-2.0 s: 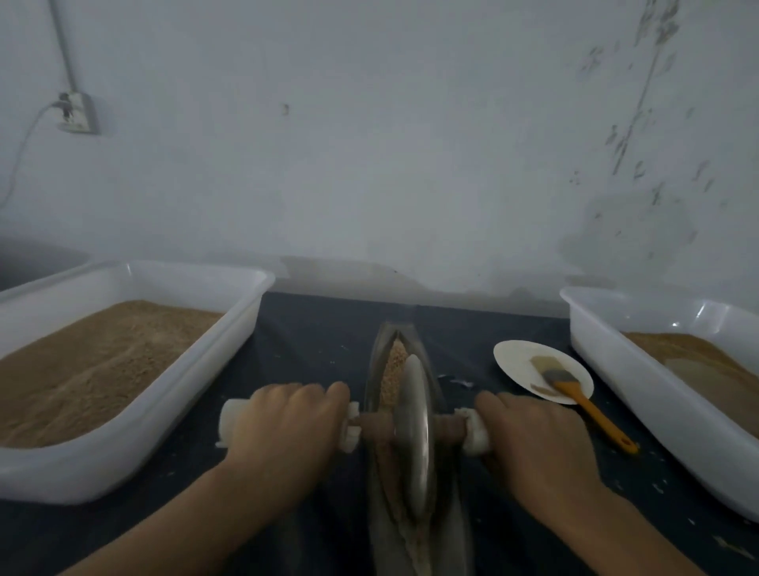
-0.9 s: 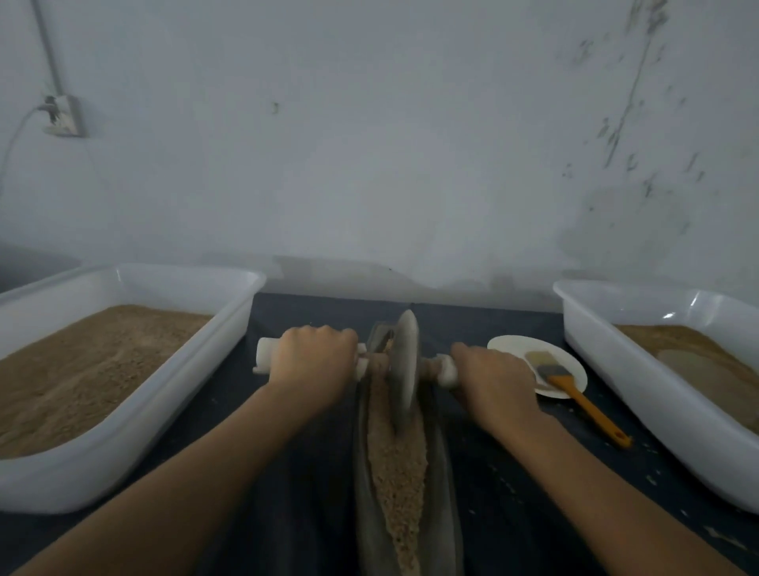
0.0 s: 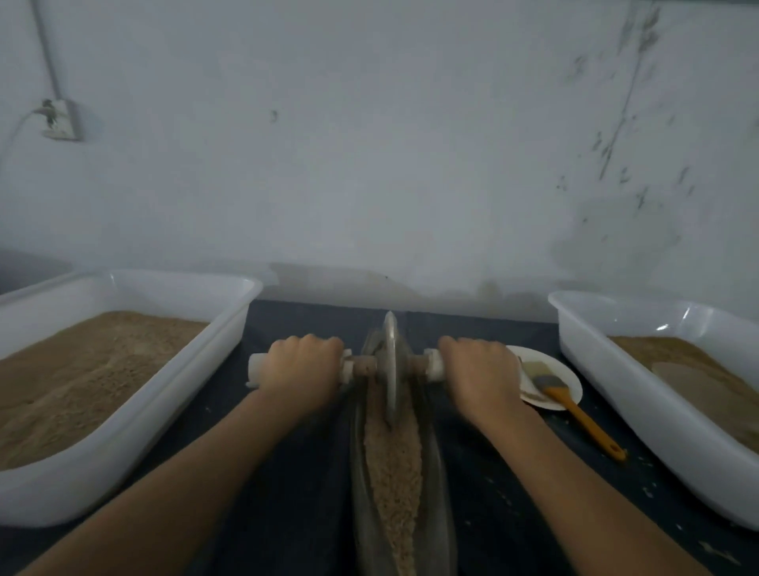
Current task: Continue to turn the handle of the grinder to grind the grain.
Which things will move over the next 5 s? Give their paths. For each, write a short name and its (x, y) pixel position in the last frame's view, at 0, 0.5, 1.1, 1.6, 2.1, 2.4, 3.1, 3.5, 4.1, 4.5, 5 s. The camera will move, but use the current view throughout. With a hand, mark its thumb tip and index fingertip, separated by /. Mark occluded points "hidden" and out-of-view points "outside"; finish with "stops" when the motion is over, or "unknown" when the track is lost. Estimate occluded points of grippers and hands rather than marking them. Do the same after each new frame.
metal grinding wheel with wooden handles: (391, 367) (409, 469) (403, 381) (403, 423) (398, 435) (409, 463) (391, 469) (389, 374) (413, 472) (393, 369) (402, 462)
left hand: (339, 370)/(333, 359) (295, 529)/(305, 466) (343, 370)/(339, 360) (332, 421)/(327, 407) (334, 444)/(329, 420) (317, 479)/(319, 448) (311, 500)/(297, 466) (332, 379)/(322, 369) (313, 500)/(309, 472) (334, 370)/(327, 358) (324, 468)/(312, 451)
right hand: (444, 367)/(448, 357) (511, 544)/(505, 478) (451, 395)/(458, 387) (479, 465)/(483, 439) (474, 470)/(477, 440) (473, 484)/(494, 469) (514, 504)/(503, 468) (451, 371)/(451, 362) (484, 476)/(482, 454) (453, 374)/(453, 365) (496, 521)/(498, 475)

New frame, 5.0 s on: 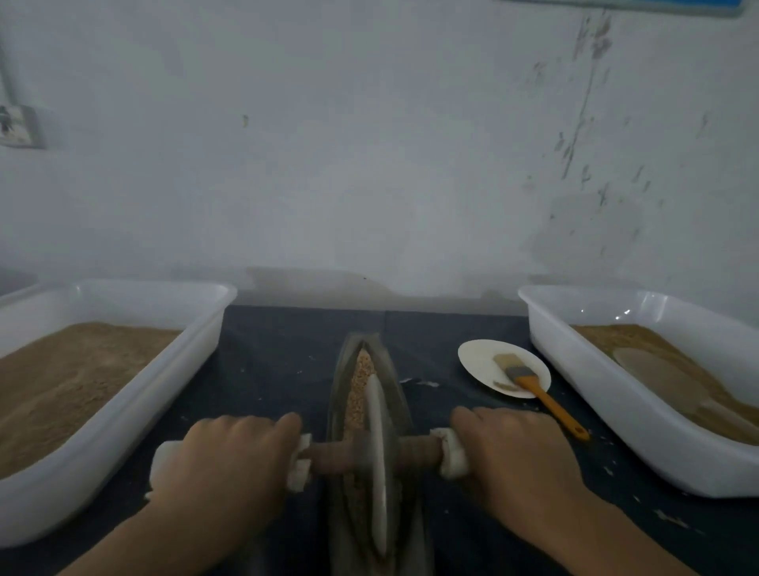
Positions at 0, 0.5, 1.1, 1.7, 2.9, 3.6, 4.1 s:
metal grinding wheel with wooden handles: (378, 456) (373, 381) (364, 387) (383, 466) (368, 373) (379, 424) (374, 403)
left hand: (302, 467)/(289, 451) (319, 380)/(310, 366) (306, 392)/(296, 387) (293, 470)/(275, 464) (311, 380)/(301, 369) (307, 417)/(299, 405) (314, 408)/(302, 395)
right hand: (470, 506)/(470, 462) (425, 396)/(433, 382) (430, 392)/(434, 376) (471, 509)/(469, 464) (431, 387)/(437, 375) (439, 444)/(455, 429) (436, 418)/(442, 401)

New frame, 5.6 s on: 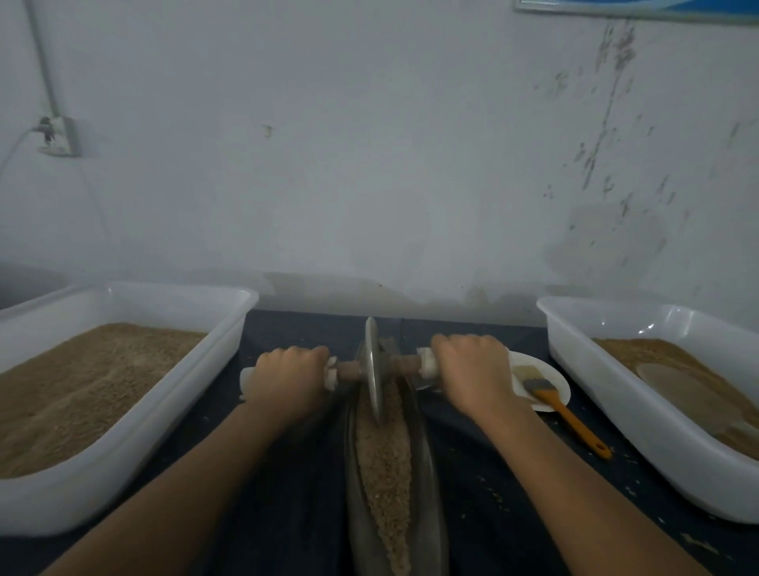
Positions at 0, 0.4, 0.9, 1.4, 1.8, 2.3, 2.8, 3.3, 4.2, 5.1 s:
metal grinding wheel with wooden handles: (374, 368) (394, 475) (383, 372) (401, 476) (389, 374) (403, 469) (380, 394) (387, 413) (391, 411) (395, 409)
left hand: (329, 373)/(317, 370) (324, 485)/(310, 472) (332, 378)/(322, 367) (316, 488)/(306, 464) (333, 377)/(325, 366) (317, 470)/(310, 451) (331, 400)/(321, 390) (327, 411)/(321, 402) (332, 411)/(325, 398) (329, 402)/(326, 390)
right hand: (440, 369)/(442, 360) (483, 517)/(482, 471) (437, 374)/(439, 366) (475, 498)/(481, 471) (435, 383)/(443, 373) (463, 482)/(480, 465) (443, 394)/(444, 383) (452, 433)/(454, 414) (441, 421)/(449, 407) (441, 428)/(452, 414)

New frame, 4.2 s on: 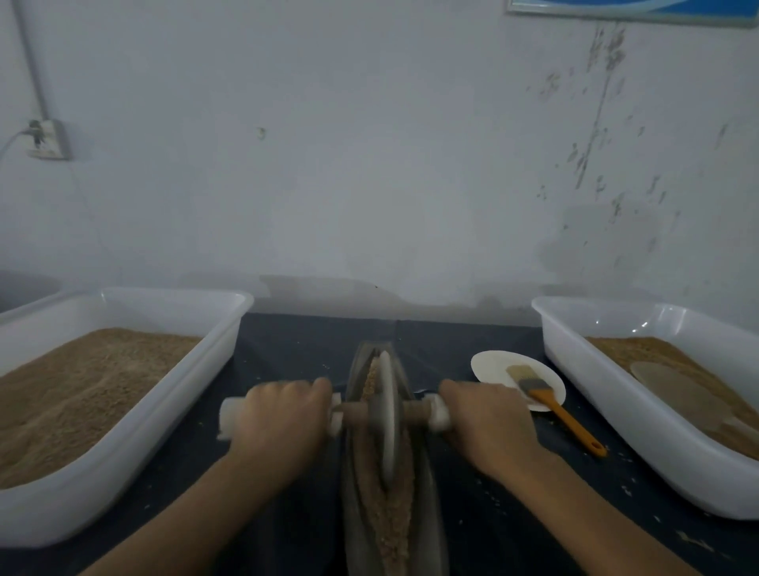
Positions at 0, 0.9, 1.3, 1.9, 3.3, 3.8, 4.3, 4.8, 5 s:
metal grinding wheel with wooden handles: (388, 414) (391, 412) (390, 413) (383, 368) (408, 484) (368, 378) (397, 458) (386, 422) (389, 482)
left hand: (328, 415)/(321, 402) (325, 406)/(322, 395) (328, 417)/(324, 400) (331, 370)/(324, 359) (322, 506)/(318, 464) (330, 392)/(313, 388) (322, 462)/(317, 445) (324, 442)/(316, 420) (329, 491)/(319, 469)
right hand: (438, 423)/(446, 409) (438, 430)/(449, 416) (442, 428)/(451, 412) (436, 378)/(440, 369) (477, 503)/(479, 483) (430, 376)/(429, 360) (454, 471)/(464, 456) (439, 427)/(445, 413) (485, 534)/(480, 483)

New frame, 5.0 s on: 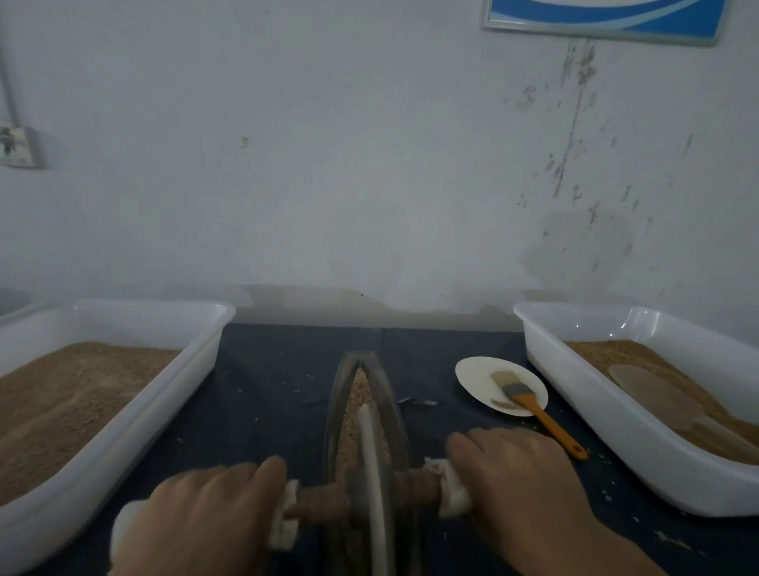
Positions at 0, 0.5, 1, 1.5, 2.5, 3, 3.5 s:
metal grinding wheel with wooden handles: (372, 494) (372, 388) (371, 483) (360, 421) (381, 459) (367, 392) (394, 498)
left hand: (311, 506)/(301, 483) (317, 394)/(305, 378) (298, 493)/(287, 485) (306, 446)/(293, 429) (306, 483)/(297, 454) (307, 393)/(299, 384) (310, 496)/(305, 467)
right hand: (469, 542)/(463, 491) (415, 396)/(424, 387) (468, 533)/(457, 483) (438, 434)/(434, 419) (440, 482)/(446, 455) (418, 394)/(422, 386) (457, 504)/(452, 476)

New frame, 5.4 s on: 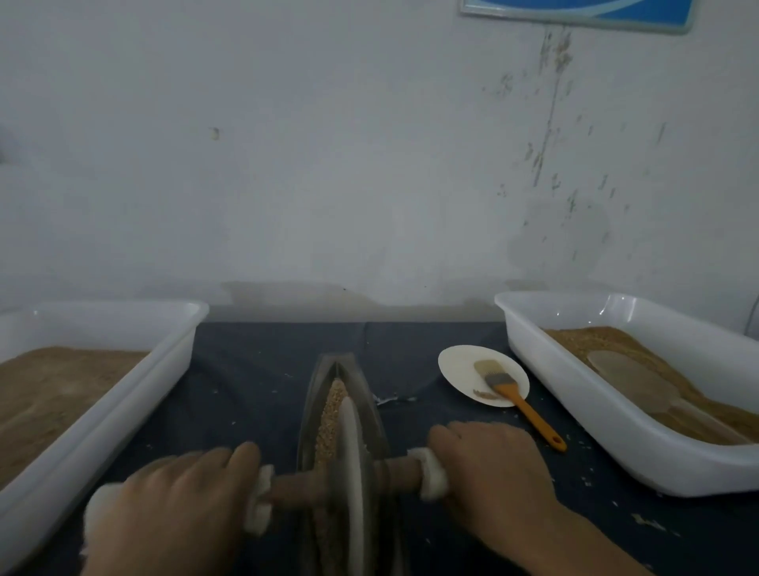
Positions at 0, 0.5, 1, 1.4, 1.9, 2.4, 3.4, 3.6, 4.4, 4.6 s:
metal grinding wheel with wooden handles: hidden (348, 405) (335, 445) (346, 419) (344, 426) (349, 476) (359, 497) (351, 424) (348, 465) (342, 388)

